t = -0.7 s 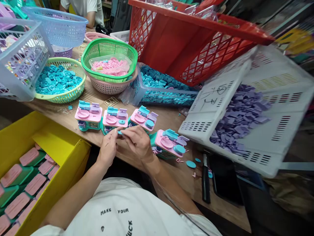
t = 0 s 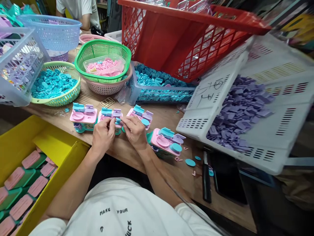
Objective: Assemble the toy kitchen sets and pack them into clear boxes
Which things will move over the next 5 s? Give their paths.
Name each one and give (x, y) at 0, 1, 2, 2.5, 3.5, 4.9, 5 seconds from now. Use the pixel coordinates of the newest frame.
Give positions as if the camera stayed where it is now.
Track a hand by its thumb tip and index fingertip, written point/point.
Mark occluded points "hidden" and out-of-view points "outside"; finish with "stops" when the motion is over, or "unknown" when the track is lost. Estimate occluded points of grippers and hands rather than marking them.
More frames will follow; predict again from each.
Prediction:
left hand: (115, 120)/(117, 126) (114, 129)/(114, 119) (76, 102)/(81, 96) (59, 100)/(61, 97) (57, 89)/(60, 86) (72, 113)/(76, 114) (70, 113)/(73, 115)
right hand: (121, 123)/(117, 119) (118, 125)/(113, 123) (85, 93)/(86, 98) unknown

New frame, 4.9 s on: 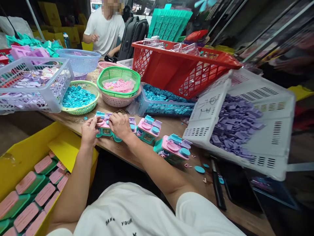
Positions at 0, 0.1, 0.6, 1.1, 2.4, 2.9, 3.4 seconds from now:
small blue plastic disc: hidden hidden (92, 131) (93, 130) (110, 125) stops
left hand: (99, 117)/(100, 119) (98, 117)/(99, 119) (95, 119)/(96, 118) (89, 114)/(95, 117) (108, 127)/(99, 115) stops
right hand: (109, 121)/(110, 121) (108, 121)/(109, 122) (108, 121)/(108, 123) (95, 131)/(95, 126) (110, 123)/(112, 125) stops

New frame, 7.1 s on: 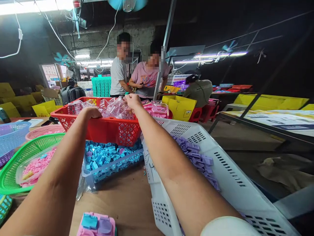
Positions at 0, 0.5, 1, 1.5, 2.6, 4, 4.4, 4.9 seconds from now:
clear plastic box cover: hidden hidden hidden (132, 137) outside outside outside outside
clear plastic box cover: (119, 105) (121, 104) (128, 101) (193, 137) (234, 209) stops
right hand: (125, 96)/(122, 99) (131, 92)/(126, 94) (134, 89)/(129, 90) (202, 117)/(193, 122) (229, 234)/outside outside outside outside

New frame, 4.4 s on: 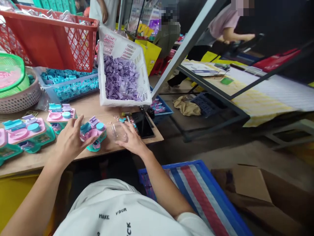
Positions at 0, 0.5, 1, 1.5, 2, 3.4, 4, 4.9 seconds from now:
pink and teal toy kitchen set: (93, 134) (94, 135) (92, 137) (90, 139) (104, 138) (117, 134) (119, 134) (120, 135)
clear plastic box cover: (118, 132) (118, 130) (116, 137) (114, 137) (119, 131) (102, 133) (103, 133) (99, 133)
left hand: (95, 136)/(85, 115) (93, 146)/(93, 123) unknown
right hand: (117, 141)/(119, 121) (116, 143)/(116, 119) (118, 133)/(116, 120) (118, 149)/(108, 128) (125, 141)/(112, 122) (104, 149)/(90, 123) (105, 149)/(92, 124) (106, 146)/(83, 127)

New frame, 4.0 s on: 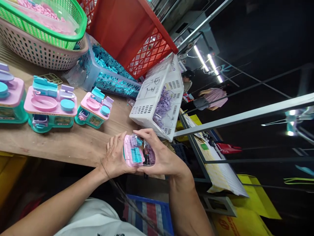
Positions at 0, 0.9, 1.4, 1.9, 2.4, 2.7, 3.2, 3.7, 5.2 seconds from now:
pink and teal toy kitchen set: (132, 150) (131, 148) (131, 149) (132, 148) (131, 147) (129, 149) (129, 148) (129, 148) (154, 164)
clear plastic box cover: (142, 151) (138, 148) (137, 149) (141, 145) (139, 147) (138, 149) (138, 148) (137, 147) (144, 151)
left hand: (141, 170)/(129, 132) (140, 168)/(129, 133) (141, 168)/(129, 133) (142, 168)/(130, 133) (140, 167)/(129, 134) (139, 168)/(130, 135) (138, 167)/(130, 135) (140, 168)/(130, 135) (133, 167)/(123, 129)
right hand: (136, 172)/(132, 133) (137, 167)/(123, 131) (136, 167)/(123, 130) (140, 167)/(127, 131) (138, 167)/(131, 133) (138, 168)/(132, 135) (139, 169)/(131, 134) (139, 167)/(126, 134) (133, 168)/(134, 128)

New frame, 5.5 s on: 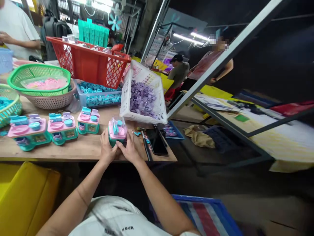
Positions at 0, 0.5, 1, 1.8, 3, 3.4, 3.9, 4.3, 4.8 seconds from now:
pink and teal toy kitchen set: (117, 133) (110, 114) (112, 114) (117, 113) stops
pink and teal toy kitchen set: (89, 122) (92, 118) (93, 123) (113, 130) (116, 131) (116, 131) (116, 131) (112, 133) (100, 136)
clear plastic box cover: (118, 126) (109, 107) (110, 107) (114, 108) stops
clear plastic box cover: hidden hidden hidden (155, 105) (144, 98) (162, 104) (137, 130) (133, 131) (126, 145)
left hand: (118, 141)/(110, 128) (98, 122)/(95, 113) (95, 111)/(92, 113) (112, 119)/(112, 113) (144, 91)/(141, 91) (113, 83)/(118, 85) (122, 111)/(123, 109) (110, 126)/(108, 122) (103, 144)/(94, 131)
right hand: (116, 141)/(125, 126) (110, 122)/(115, 110) (115, 124)/(115, 114) (161, 103)/(157, 102) (151, 99)/(147, 97) (160, 99)/(159, 97) (140, 123)/(139, 118) (141, 129)/(136, 126) (122, 158)/(123, 139)

